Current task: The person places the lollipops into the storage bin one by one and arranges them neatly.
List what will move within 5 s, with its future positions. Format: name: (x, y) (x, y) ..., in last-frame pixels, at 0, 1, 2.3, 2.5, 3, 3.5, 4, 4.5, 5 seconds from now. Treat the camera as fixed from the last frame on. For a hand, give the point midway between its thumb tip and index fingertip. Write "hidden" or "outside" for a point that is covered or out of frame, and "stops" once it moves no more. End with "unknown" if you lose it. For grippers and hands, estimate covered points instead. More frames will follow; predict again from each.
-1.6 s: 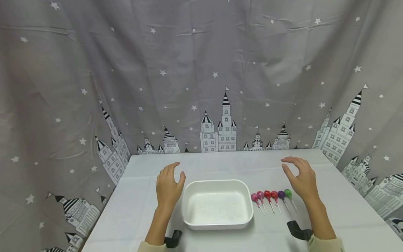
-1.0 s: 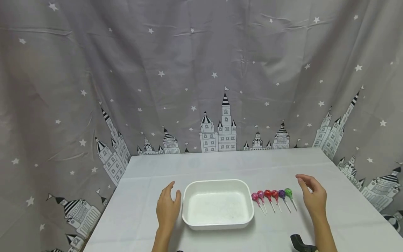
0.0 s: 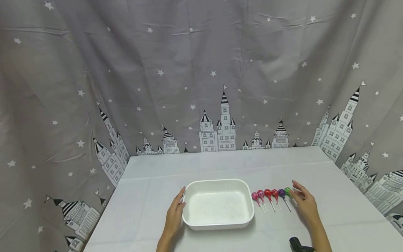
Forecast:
green lollipop: (288, 192) (288, 191) (290, 193) (290, 193) (291, 192) (290, 188) (281, 177) (258, 171) (232, 173)
right hand: (283, 184) (280, 190) (281, 192) (282, 192) (284, 190) (282, 185) (274, 174) (250, 169) (223, 172)

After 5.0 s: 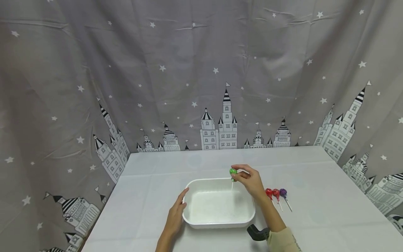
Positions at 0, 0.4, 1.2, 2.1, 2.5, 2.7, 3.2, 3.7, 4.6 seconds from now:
green lollipop: (233, 172) (220, 176) (200, 187) (194, 198) (194, 201) stops
right hand: (225, 171) (212, 174) (192, 186) (187, 196) (187, 198) (187, 199) (186, 199) (186, 199) (192, 187)

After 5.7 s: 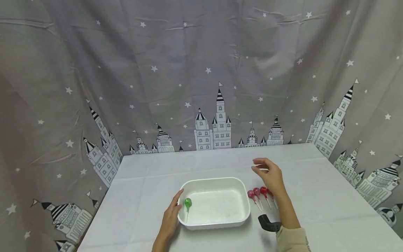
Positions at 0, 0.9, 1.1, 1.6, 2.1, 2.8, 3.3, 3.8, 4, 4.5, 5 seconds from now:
purple lollipop: (278, 191) (278, 191) (278, 191) (278, 191) (278, 190) (277, 191) (278, 191) (273, 185) (268, 180) (245, 170) (224, 173)
right hand: (245, 163) (275, 176) (274, 178) (270, 182) (268, 185) (269, 187) (269, 189) (265, 181) (260, 176) (238, 167) (215, 170)

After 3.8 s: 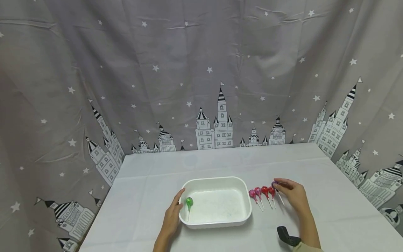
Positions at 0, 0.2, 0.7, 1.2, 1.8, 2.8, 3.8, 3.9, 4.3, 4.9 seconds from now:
purple lollipop: (275, 185) (269, 179) (246, 170) (225, 172) (202, 184) (197, 194) (196, 195) stops
right hand: (266, 180) (261, 175) (240, 167) (217, 170) (194, 181) (189, 191) (188, 193) (188, 193) (188, 196) (190, 196)

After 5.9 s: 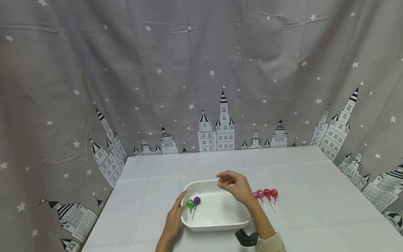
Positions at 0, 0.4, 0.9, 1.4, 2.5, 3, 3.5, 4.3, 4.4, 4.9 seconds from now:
red lollipop: (274, 194) (274, 194) (274, 194) (274, 193) (274, 189) (248, 180) (215, 185) (204, 196) (204, 197) (204, 200)
right hand: (210, 180) (246, 176) (263, 186) (265, 190) (264, 187) (239, 179) (207, 184) (195, 195) (195, 196) (196, 199)

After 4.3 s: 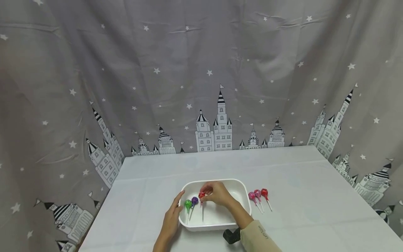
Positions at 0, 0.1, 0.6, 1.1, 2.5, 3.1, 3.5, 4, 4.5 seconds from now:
red lollipop: (202, 196) (202, 197) (201, 200) (202, 201) (202, 206) stops
right hand: (193, 195) (193, 196) (193, 199) (194, 200) (202, 196) (234, 181) (252, 178) (255, 188) (254, 194)

